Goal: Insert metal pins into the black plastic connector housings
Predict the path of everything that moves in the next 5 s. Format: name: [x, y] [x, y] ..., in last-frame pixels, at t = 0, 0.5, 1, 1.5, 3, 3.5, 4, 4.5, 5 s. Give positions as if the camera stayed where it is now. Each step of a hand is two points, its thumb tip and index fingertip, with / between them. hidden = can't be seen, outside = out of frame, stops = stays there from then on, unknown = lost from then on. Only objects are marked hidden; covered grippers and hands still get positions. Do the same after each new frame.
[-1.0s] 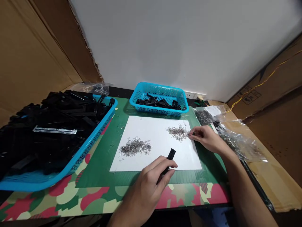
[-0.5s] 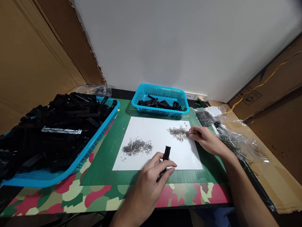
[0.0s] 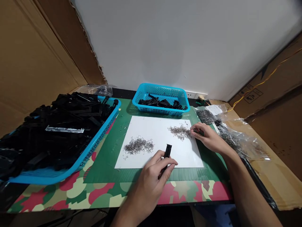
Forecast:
black plastic connector housing: [166, 160] [166, 159] [158, 153] [160, 153] [167, 157] [168, 155] stops
thin metal pin tool: hidden hidden hidden hidden [178, 147] [176, 147] [177, 148] [177, 147] [184, 135]
left hand: [173, 164]/[179, 168] [173, 163]/[179, 167] [169, 155]/[172, 155] [169, 157]/[170, 165] [170, 159]/[174, 151] [168, 157]/[173, 151] [167, 155]/[172, 157] [168, 157]/[175, 152] [166, 157]/[172, 150]
right hand: [191, 132]/[192, 136] [190, 129]/[192, 133] [168, 149]/[172, 152] [173, 156]/[173, 159] [175, 149]/[177, 153] [174, 148]/[175, 153] [175, 149]/[175, 153] [176, 149]/[176, 155] [180, 136]/[179, 140]

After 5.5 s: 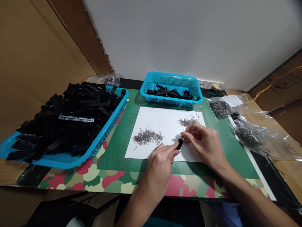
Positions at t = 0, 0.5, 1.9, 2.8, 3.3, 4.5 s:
black plastic connector housing: [178, 146] [174, 144] [144, 135] [147, 135] [153, 137] [162, 144]
thin metal pin tool: [189, 129] [191, 126] hidden hidden [166, 153] [165, 158]
left hand: [174, 149]/[182, 145] [170, 144]/[177, 143] [155, 145]/[153, 150] [154, 146]/[156, 151] [152, 149]/[147, 133] [153, 153]/[162, 139]
right hand: [183, 133]/[185, 136] [187, 128]/[187, 132] [153, 145]/[155, 152] [156, 145]/[155, 148] [166, 149]/[158, 150] [166, 153]/[158, 157]

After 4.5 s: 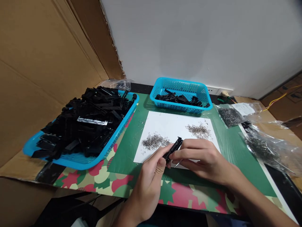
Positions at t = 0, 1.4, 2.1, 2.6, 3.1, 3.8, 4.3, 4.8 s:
black plastic connector housing: [173, 149] [175, 156] [175, 156] [175, 145] [196, 98] hidden hidden hidden
thin metal pin tool: [177, 164] [180, 139] [182, 144] hidden hidden hidden hidden hidden
left hand: [164, 158]/[172, 144] [172, 157]/[176, 158] [173, 158]/[177, 161] [166, 153]/[171, 146] [156, 154]/[160, 143] [133, 134]/[137, 126] [122, 104]/[117, 108] [121, 103]/[117, 99]
right hand: [178, 160]/[169, 162] [177, 143]/[177, 152] [179, 149]/[177, 157] [185, 138]/[180, 138] [200, 98]/[199, 98] [201, 106]/[197, 106] [211, 132]/[215, 138] [213, 135]/[215, 137]

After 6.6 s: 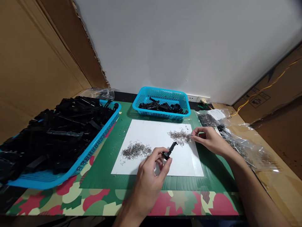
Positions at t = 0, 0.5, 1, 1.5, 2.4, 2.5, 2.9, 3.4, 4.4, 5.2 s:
black plastic connector housing: [169, 151] [166, 155] [169, 151] [163, 146] [171, 159] [171, 159] [171, 159] [171, 159] [168, 163] [169, 164]
thin metal pin tool: hidden hidden hidden hidden [180, 145] [180, 145] [179, 146] [183, 141] [179, 140] [177, 152]
left hand: [170, 158]/[169, 154] [166, 155]/[169, 152] [171, 158]/[173, 163] [167, 152]/[168, 157] [172, 165]/[175, 161] [172, 165]/[175, 161] [169, 163]/[175, 159] [168, 163]/[174, 158] [165, 165]/[172, 161] [168, 167]/[173, 162]
right hand: [190, 135]/[193, 140] [179, 153]/[183, 153] [172, 161]/[176, 159] [168, 155]/[168, 156] [180, 153]/[180, 156] [179, 153]/[179, 156] [177, 151]/[179, 157] [182, 143]/[178, 147] [174, 146]/[179, 147] [174, 155]/[175, 158]

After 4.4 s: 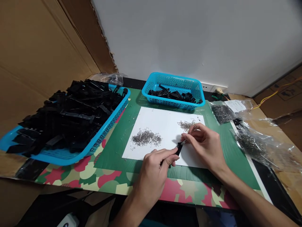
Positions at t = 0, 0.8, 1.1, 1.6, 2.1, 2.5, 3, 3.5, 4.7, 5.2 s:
black plastic connector housing: [177, 151] [178, 152] [178, 152] [177, 151] [178, 152] [178, 151] [178, 151] [178, 158] [148, 136] [153, 134]
thin metal pin tool: [191, 129] [186, 141] [186, 145] [186, 147] [189, 139] [191, 131] [189, 133] hidden hidden hidden
left hand: [174, 153]/[181, 150] [177, 155]/[182, 151] [176, 155]/[181, 150] [177, 154]/[181, 150] [176, 155]/[181, 152] [175, 154]/[181, 152] [174, 152]/[181, 152] [184, 164]/[188, 161] [155, 150]/[162, 144] [160, 147]/[163, 147]
right hand: [185, 135]/[190, 137] [184, 144]/[183, 147] [185, 145]/[183, 148] [187, 147]/[183, 149] [191, 138]/[183, 138] [184, 135]/[187, 137] [183, 137]/[185, 140] [179, 129]/[175, 131] [166, 134]/[169, 136] [165, 143]/[164, 142]

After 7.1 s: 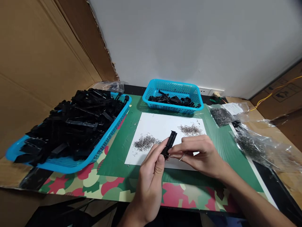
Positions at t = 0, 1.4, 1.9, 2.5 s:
black plastic connector housing: [169, 145] [171, 156] [171, 157] [176, 143]
thin metal pin tool: [181, 158] [177, 137] [176, 144] hidden
left hand: [162, 156]/[165, 141] [170, 159]/[173, 160] [170, 159]/[173, 161] [168, 155]/[170, 148]
right hand: [174, 154]/[168, 156] [173, 144]/[174, 148] [174, 149]/[176, 158] [187, 126]/[183, 129]

